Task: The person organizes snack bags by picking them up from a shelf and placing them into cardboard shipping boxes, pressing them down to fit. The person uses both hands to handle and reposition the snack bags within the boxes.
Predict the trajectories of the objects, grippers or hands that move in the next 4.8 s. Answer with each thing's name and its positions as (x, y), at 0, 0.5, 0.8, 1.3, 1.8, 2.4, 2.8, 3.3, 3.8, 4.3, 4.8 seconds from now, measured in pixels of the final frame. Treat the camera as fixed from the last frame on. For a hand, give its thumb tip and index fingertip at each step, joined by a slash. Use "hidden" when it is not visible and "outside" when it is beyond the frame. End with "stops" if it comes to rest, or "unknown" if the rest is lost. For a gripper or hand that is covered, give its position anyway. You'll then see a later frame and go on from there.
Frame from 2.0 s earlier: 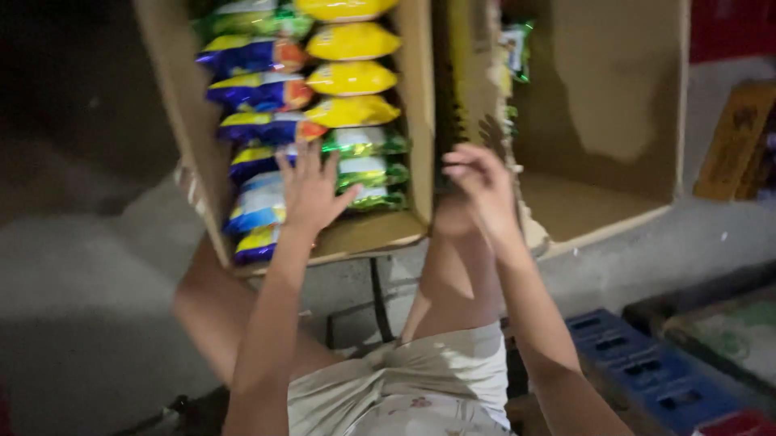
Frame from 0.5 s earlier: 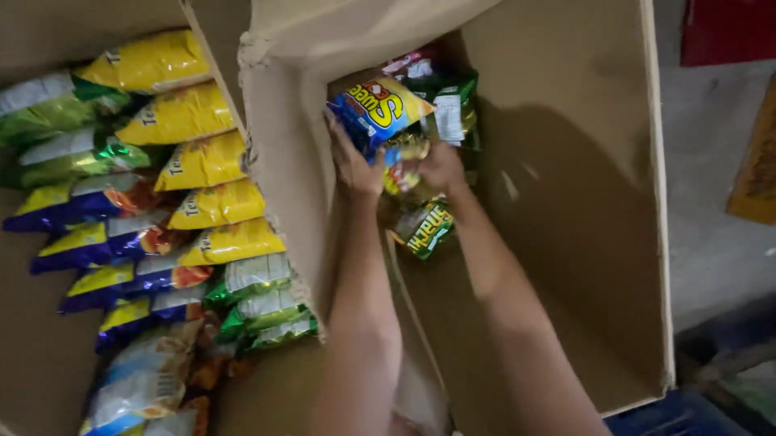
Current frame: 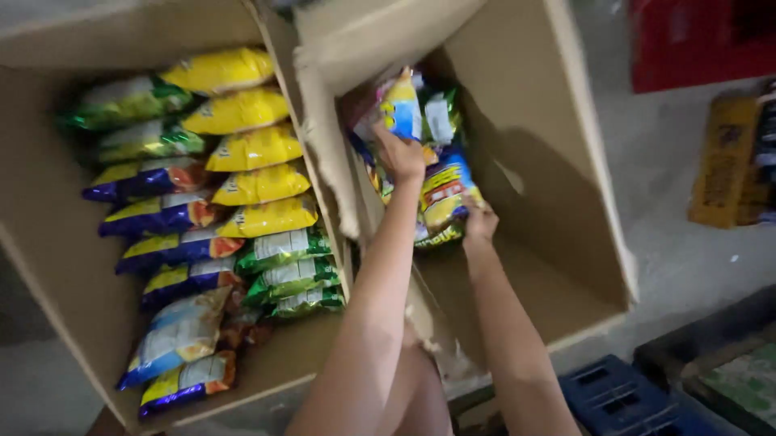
blue and yellow Sweet Corn bag: (398, 107) (163, 339) outside outside (21, 362) (9, 313) (73, 264) (76, 279) stops
blue and yellow Sweet Corn bag: (446, 194) (541, 339) (147, 316) (170, 323) (107, 307) stops
cardboard box with torn edge: (467, 182) (467, 182) (467, 182) (467, 182) (467, 182) (467, 182) (467, 182) (467, 182) (449, 205) (432, 209) (469, 247)
left hand: (402, 132)/(386, 118) (166, 408)/(192, 404) outside outside outside outside/(45, 286) (132, 344)/(90, 318) (143, 346)/(99, 321) (370, 268)/(306, 230) (353, 282)/(357, 266) outside
right hand: (465, 194)/(469, 194) (559, 399)/(542, 367) (197, 348)/(201, 325) (139, 315)/(133, 304) (23, 360)/(74, 311) (45, 348)/outside (104, 270)/(48, 250) (71, 271)/(68, 226) (458, 323)/(505, 299) (475, 367)/(486, 326) outside

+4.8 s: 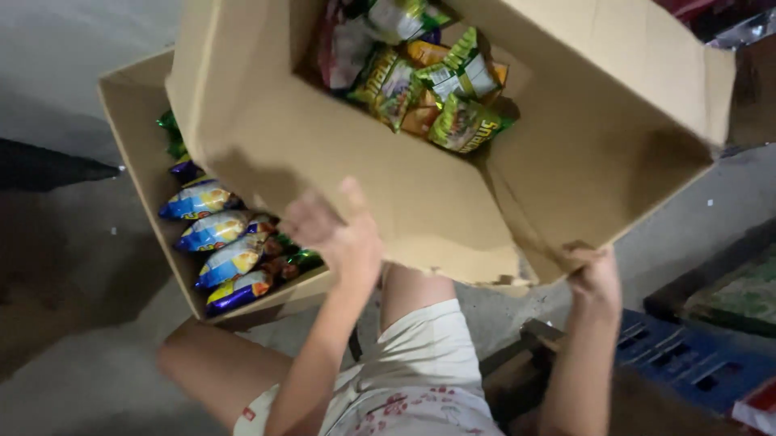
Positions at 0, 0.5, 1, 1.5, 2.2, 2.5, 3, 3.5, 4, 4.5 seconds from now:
cardboard box with torn edge: (449, 133) (513, 145) (494, 169) (492, 145) stops
green Snacku bag: hidden (425, 140) (425, 140) (425, 140) (448, 135) (435, 145) (458, 78) (336, 359) (332, 384) (313, 368)
green Snacku bag: hidden hidden hidden hidden hidden (460, 105) (517, 57) (387, 253) (272, 341) (214, 305)
left hand: (354, 201)/(315, 186) (417, 146)/(417, 127) (399, 192)/(396, 187) (434, 165)/(410, 146) (436, 158)/(417, 145) (429, 145)/(412, 150) (455, 92)/(451, 78) (340, 275)/(321, 274) (269, 316)/(296, 293) (249, 284)/(282, 289)
right hand: (582, 240)/(580, 233) (626, 281)/(622, 256) (665, 224)/(705, 193) (442, 121)/(462, 82) (459, 160)/(463, 153) (460, 142)/(457, 136) (517, 106)/(520, 98) (482, 242)/(454, 238) (333, 305)/(321, 275) (279, 298)/(269, 281)

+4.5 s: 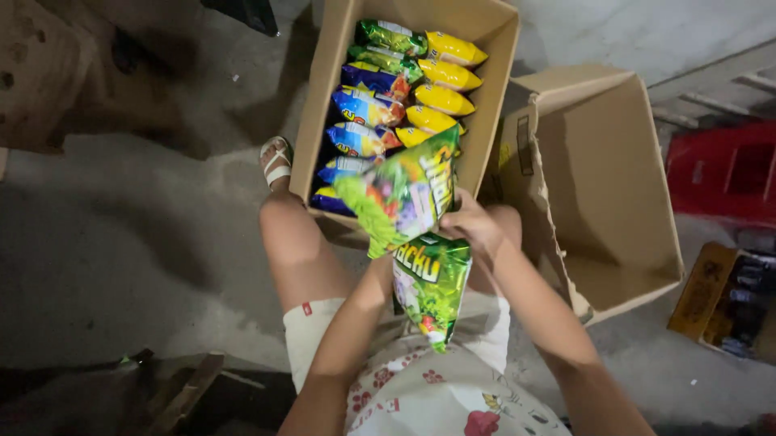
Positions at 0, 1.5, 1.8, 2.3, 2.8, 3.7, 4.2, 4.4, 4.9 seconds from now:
green Snacku bag: (430, 288) (369, 41) (376, 48) (392, 80) (390, 79) (369, 81) stops
green Snacku bag: (406, 191) (413, 31) (391, 32) (452, 29) (396, 51) (383, 52) stops
left hand: (402, 193)/(422, 215) (386, 90)/(376, 73) (394, 92)/(394, 75) (399, 56)/(396, 28) (398, 84)/(402, 72) (575, 155)/(598, 132) (557, 220)/(555, 215) (559, 217)/(565, 212) (574, 225)/(574, 216)
right hand: (445, 220)/(431, 202) (420, 41)/(422, 7) (397, 41)/(394, 12) (454, 25)/outside (389, 61)/(388, 37) (567, 227)/(569, 224) (525, 245)/(526, 246) (503, 246)/(506, 245) (527, 205)/(530, 195)

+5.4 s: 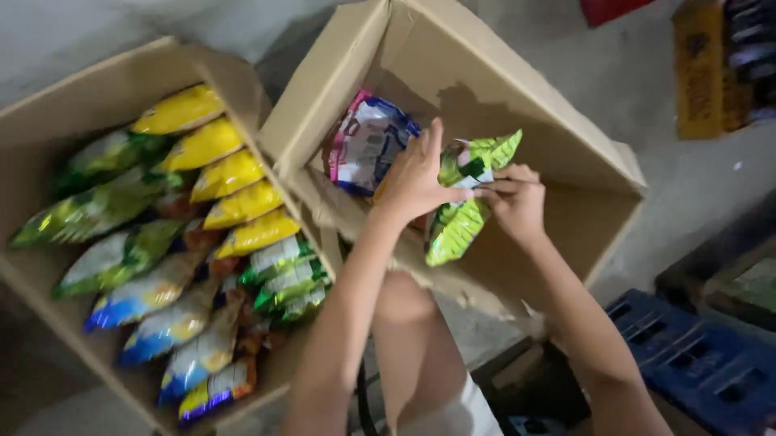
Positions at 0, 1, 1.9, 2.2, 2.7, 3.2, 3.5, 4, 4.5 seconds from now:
green Snacku bag: (455, 230) outside outside (76, 386) outside outside outside outside (24, 149)
green Snacku bag: (481, 161) outside (197, 320) (15, 175) (52, 189) outside outside (13, 196) (44, 198)
left hand: (467, 192)/(431, 119) outside (97, 434)/(128, 380) (96, 390)/(108, 357) (33, 350)/(42, 323) (14, 306)/(42, 291) (71, 236)/(104, 237) (89, 157)/(68, 140) (117, 169)/(109, 158)
right hand: (481, 192)/(483, 184) outside (251, 317)/(230, 323) (69, 196)/(63, 141) (90, 185)/(43, 165) outside outside outside (71, 140)/(42, 124)

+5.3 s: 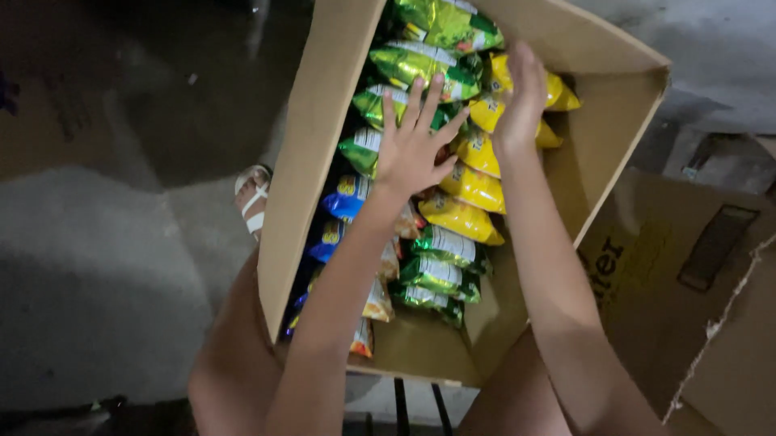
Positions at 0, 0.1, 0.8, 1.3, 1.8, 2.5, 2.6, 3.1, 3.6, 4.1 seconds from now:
left hand: (454, 160)/(468, 106) (461, 167)/(468, 111) (446, 355)/(447, 320) outside outside outside outside outside outside outside
right hand: (531, 57)/(519, 40) (525, 120)/(508, 105) (496, 362)/(474, 326) outside outside outside outside outside outside outside

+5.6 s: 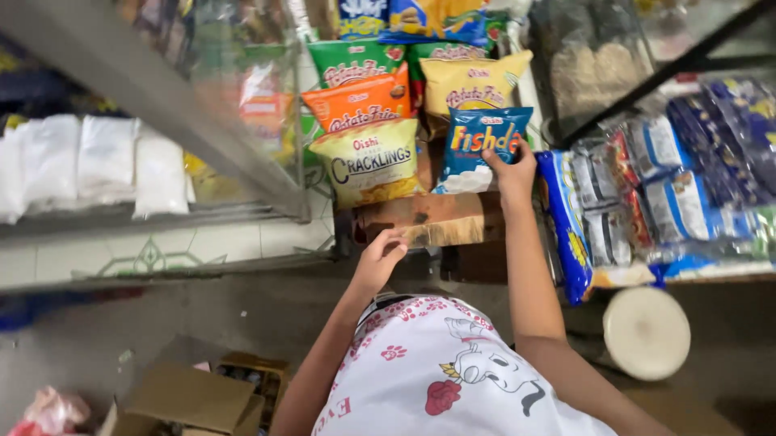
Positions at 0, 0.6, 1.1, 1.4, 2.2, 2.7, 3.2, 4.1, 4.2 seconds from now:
blue Fishda bag: (483, 150) (393, 250) (387, 291) (452, 343) outside (546, 389) (471, 211) (488, 134) (488, 134)
pale yellow Cracklings bag: (370, 163) (370, 163) (370, 163) (370, 163) (370, 163) (370, 163) (370, 163) (387, 201) (386, 197)
orange Potato Fries bag: (360, 103) (360, 103) (360, 103) (360, 103) (360, 103) (360, 103) (360, 103) (369, 123) (374, 127)
left hand: (403, 249)/(403, 235) (392, 266)/(378, 236) (382, 296)/(380, 280) (448, 350)/(455, 333) outside (547, 368)/(536, 370) (468, 217)/(450, 187) (394, 207)/(397, 181) (392, 202)/(396, 182)
right hand: (483, 152)/(503, 134) (399, 263)/(408, 237) (391, 302)/(411, 278) (449, 357)/(472, 343) outside (535, 419)/(542, 399) (481, 237)/(496, 209) (395, 113)/(420, 79) (399, 119)/(409, 100)

